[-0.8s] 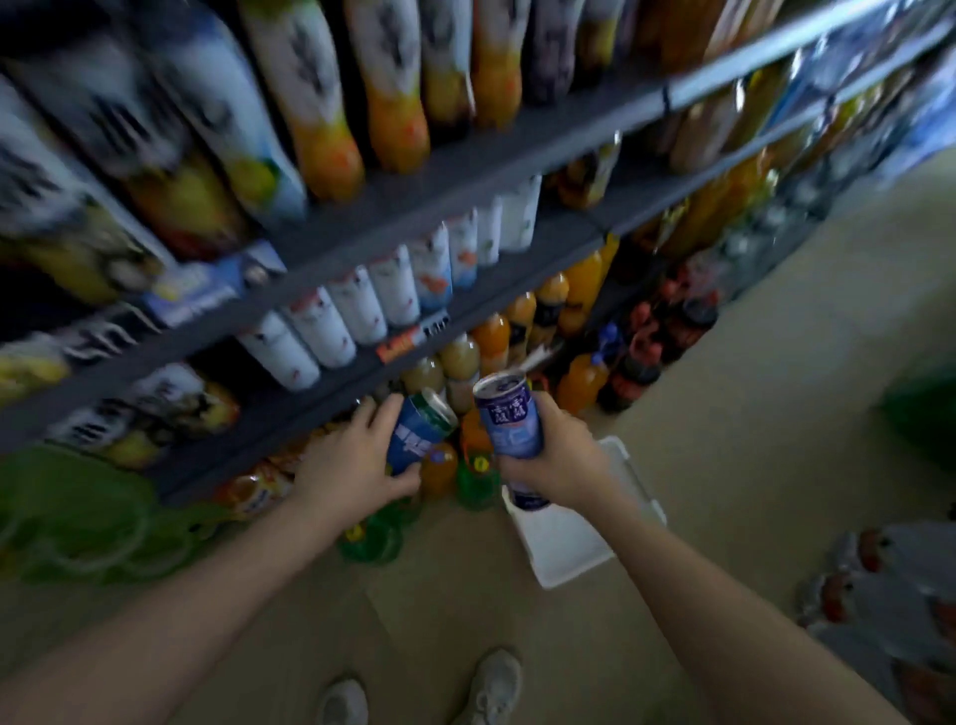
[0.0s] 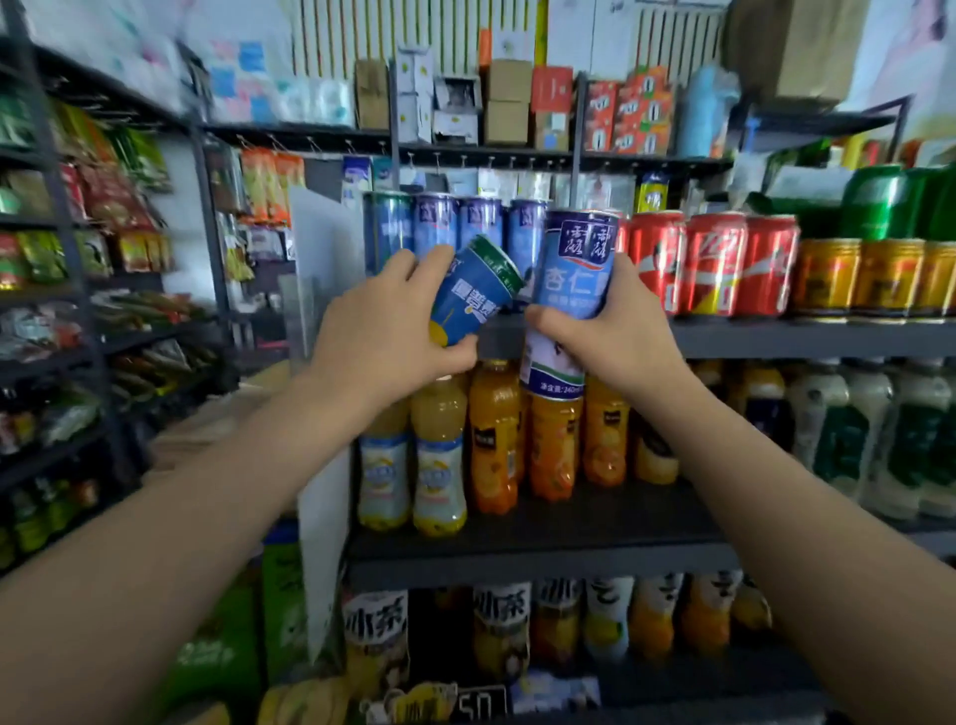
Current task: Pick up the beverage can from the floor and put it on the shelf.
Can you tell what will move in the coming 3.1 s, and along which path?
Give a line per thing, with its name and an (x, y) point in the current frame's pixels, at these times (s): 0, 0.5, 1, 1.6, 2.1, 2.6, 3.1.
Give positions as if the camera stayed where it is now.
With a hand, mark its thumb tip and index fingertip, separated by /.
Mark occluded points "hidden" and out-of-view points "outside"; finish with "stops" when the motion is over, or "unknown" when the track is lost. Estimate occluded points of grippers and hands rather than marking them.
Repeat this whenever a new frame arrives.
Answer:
blue mango drink can with green rim: (471, 296) (388, 249) (383, 252) (383, 247) (388, 252) (382, 250) (380, 249)
blue and purple almond drink can: (569, 303) (465, 252) (452, 253) (447, 255) (445, 255) (421, 254) (421, 253)
left hand: (475, 333)/(448, 242) (407, 239)/(359, 202) (400, 297)/(366, 256) (409, 303)/(362, 269) stops
right hand: (530, 308)/(568, 271) (428, 265)/(474, 243) (441, 230)/(477, 208) (371, 188)/(378, 177) (436, 205)/(433, 190) (410, 201)/(426, 186) (404, 219)/(419, 189)

